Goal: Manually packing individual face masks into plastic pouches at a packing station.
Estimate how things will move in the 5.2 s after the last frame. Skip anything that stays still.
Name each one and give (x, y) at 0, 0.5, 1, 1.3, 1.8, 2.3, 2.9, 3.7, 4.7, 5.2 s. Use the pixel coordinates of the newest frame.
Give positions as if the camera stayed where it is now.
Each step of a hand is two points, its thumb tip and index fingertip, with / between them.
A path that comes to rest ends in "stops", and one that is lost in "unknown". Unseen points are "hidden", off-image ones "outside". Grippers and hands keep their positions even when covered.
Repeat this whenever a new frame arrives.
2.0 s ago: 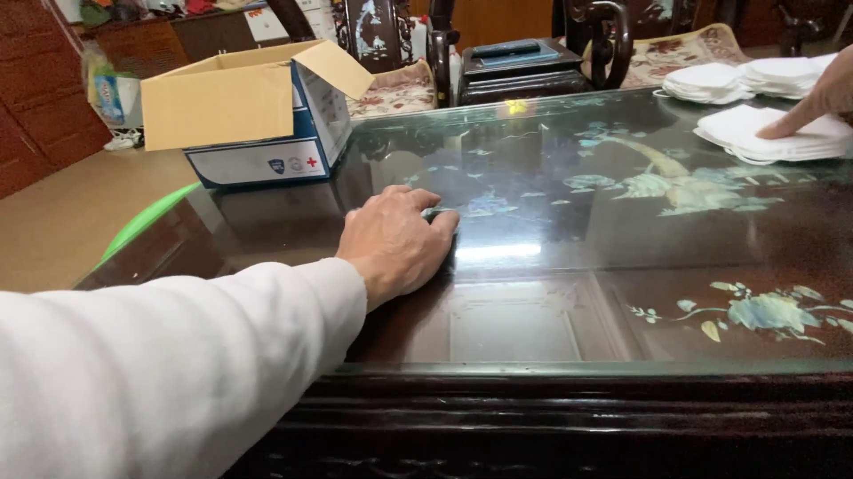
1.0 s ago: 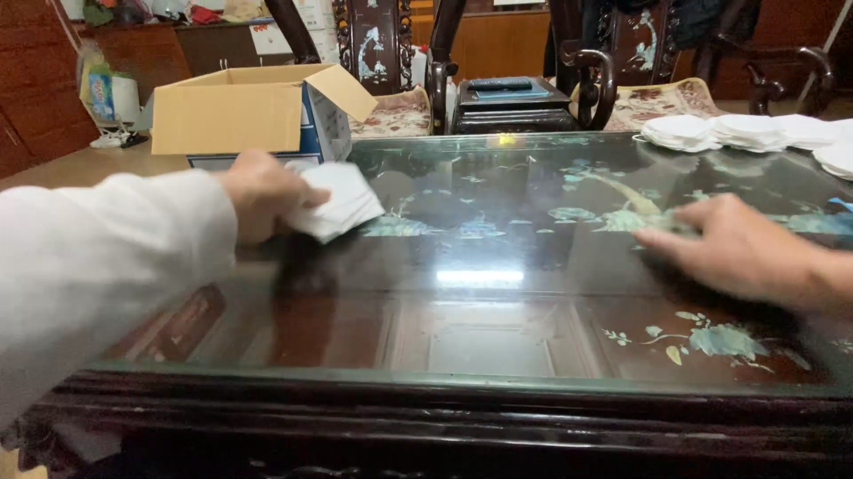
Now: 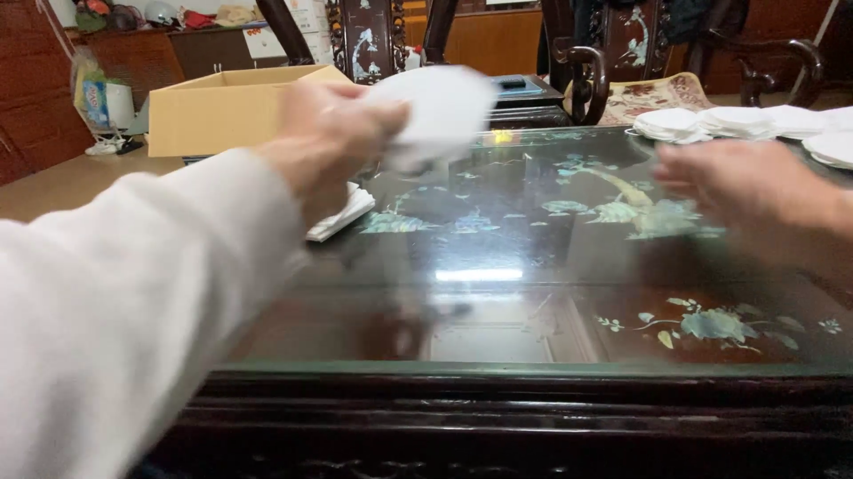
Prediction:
white folded face mask: (433, 112) (542, 194) (549, 171) (549, 210) (550, 220) (558, 220) (556, 223) hidden hidden hidden
blue and white plastic pouch: hidden hidden (844, 196) (844, 196) (844, 196) (822, 191) (582, 197) (587, 243) (570, 241) (787, 218)
left hand: (411, 111)/(380, 102) (542, 208)/(551, 221) (528, 219)/(542, 216) (509, 193)/(528, 187) (529, 204)/(521, 208) (534, 201)/(527, 207) (542, 216)/(553, 219) (559, 226)/(551, 229) (478, 214)/(478, 224) (472, 212)/(481, 216)
right hand: (661, 152)/(658, 163) (559, 204)/(556, 212) (574, 209)/(557, 215) (566, 209)/(554, 217) (722, 140)/(756, 138) (720, 175)/(734, 186) (595, 198)/(595, 230) (593, 191)/(587, 195) (548, 231)/(553, 227) (780, 209)/(786, 232)

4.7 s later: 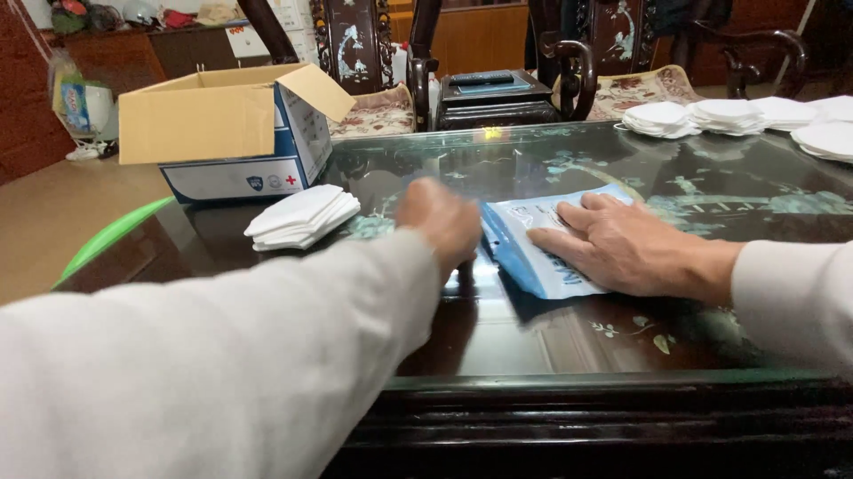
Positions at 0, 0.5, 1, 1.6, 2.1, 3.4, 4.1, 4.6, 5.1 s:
blue and white plastic pouch: (560, 243) (779, 211) (783, 214) (784, 212) (777, 210) (787, 212) (787, 212) (753, 205) (624, 235)
white folded face mask: hidden hidden hidden hidden (321, 165) (543, 191) (531, 212) (536, 213) (572, 215)
left hand: (466, 214)/(466, 224) (459, 213)/(468, 217) (307, 222)/(255, 217) (308, 225)/(255, 226) (300, 178)/(295, 178) (514, 214)/(524, 210) (509, 208)/(517, 200) (508, 209)/(518, 203) (555, 202)/(559, 210)
right hand: (538, 231)/(543, 226) (770, 201)/(777, 223) (777, 200)/(781, 196) (776, 200)/(779, 196) (769, 189)/(815, 169) (570, 183)/(535, 207) (675, 142)/(687, 129) (722, 209)/(749, 215) (613, 187)/(611, 229)

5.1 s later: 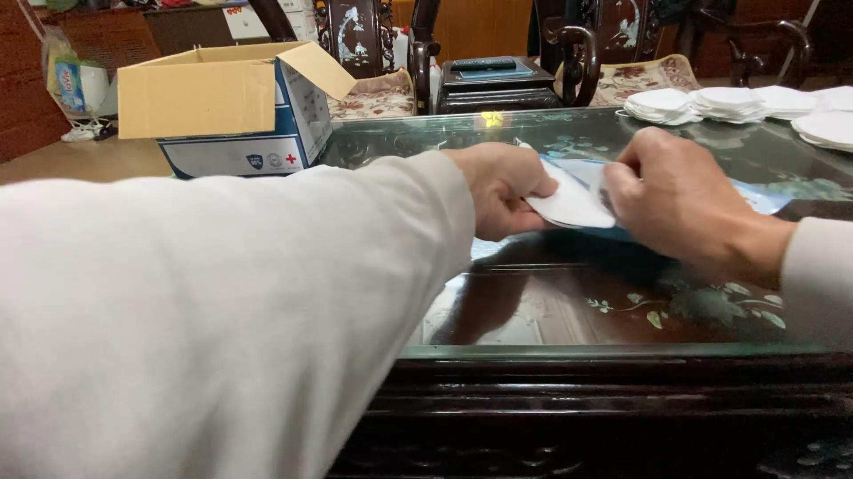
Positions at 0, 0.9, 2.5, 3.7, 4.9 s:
blue and white plastic pouch: (620, 197) (594, 213) (786, 194) (788, 196) hidden
left hand: (553, 187)/(557, 195) (566, 217)/(570, 217) (481, 202)/(479, 203) (298, 207)/(247, 190) (280, 158)/(273, 160)
right hand: (611, 171)/(608, 213) (592, 179)/(581, 164) (787, 193)/(791, 189) (793, 188)/(794, 173) unknown

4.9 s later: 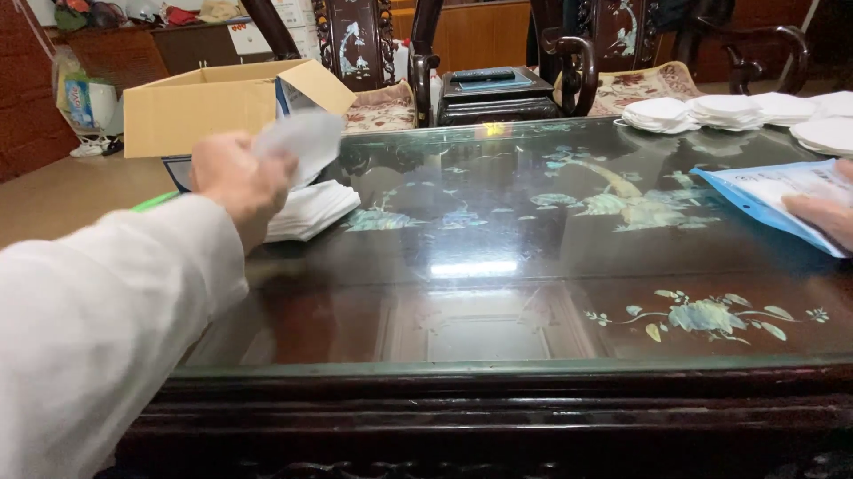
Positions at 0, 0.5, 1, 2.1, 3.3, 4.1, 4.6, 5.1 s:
blue and white plastic pouch: hidden (780, 186) (780, 186) (780, 186) (538, 226) (578, 219) (578, 227) (571, 209)
white folded face mask: (301, 144) (539, 178) (522, 176) (524, 206) (528, 214) hidden hidden hidden
left hand: (292, 169)/(286, 171) (518, 172)/(519, 191) (514, 205)/(527, 215) (512, 201)/(517, 197) (509, 167)/(546, 185) (546, 202)/(570, 199) (506, 203)/(514, 230) (469, 198)/(479, 208)

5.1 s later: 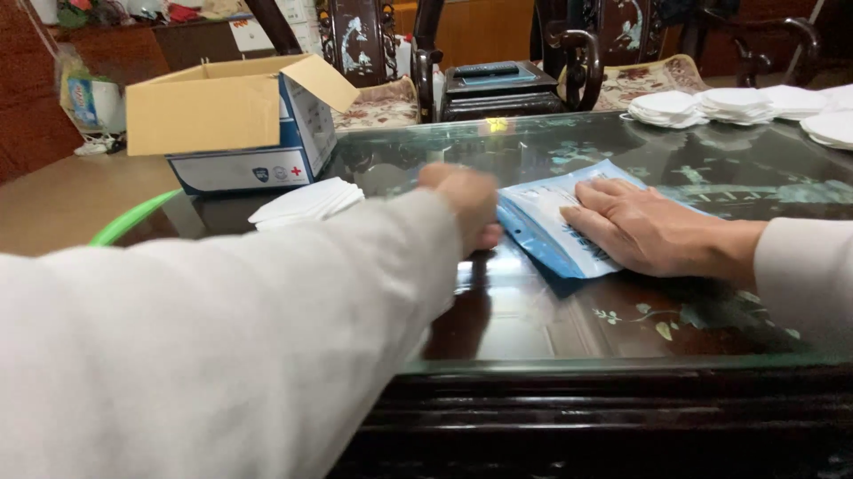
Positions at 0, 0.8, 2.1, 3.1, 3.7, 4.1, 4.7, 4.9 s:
blue and white plastic pouch: (580, 217) (790, 199) (782, 186) (782, 186) (782, 186) (782, 186) (728, 197) (612, 208)
white folded face mask: hidden hidden (522, 175) (515, 165) (534, 203) (533, 205) (537, 201) (585, 194)
left hand: (470, 199)/(480, 208) (459, 198)/(464, 208) (492, 185)/(491, 187) (508, 212)/(520, 216) (483, 157)/(505, 180) (509, 193)/(513, 192) (511, 190)/(511, 186) (549, 179)/(556, 178)
right hand: (566, 212)/(569, 214) (793, 193)/(813, 216) unknown

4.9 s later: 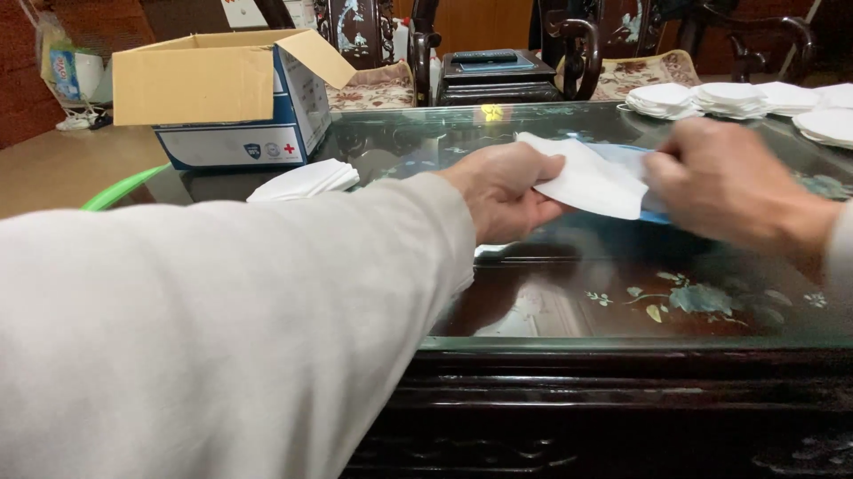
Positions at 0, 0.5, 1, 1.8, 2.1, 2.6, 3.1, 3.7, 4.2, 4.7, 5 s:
blue and white plastic pouch: (640, 180) (552, 207) (592, 206) (596, 212) (605, 202) (612, 190) (778, 189) (781, 192) (775, 195) (777, 184) hidden
white folded face mask: (589, 178) (522, 193) hidden hidden hidden hidden hidden hidden hidden hidden hidden
white folded face mask: hidden hidden hidden hidden hidden hidden hidden hidden (376, 64) (525, 129) (531, 136)
left hand: (555, 162)/(561, 162) (502, 152)/(537, 176) (547, 217)/(542, 218) (519, 246)/(527, 240) (542, 221)/(530, 214) (462, 173)/(466, 190) (462, 178)/(467, 182) (300, 196)/(247, 186) (358, 92)/(347, 98) (496, 153)/(488, 167) (503, 146)/(504, 161)
right hand: (643, 165)/(659, 190) (567, 156)/(580, 144) (587, 165)/(573, 148) (582, 179)/(566, 164) (562, 186)/(547, 173) (604, 189)/(594, 175) (785, 185)/(787, 169) stops

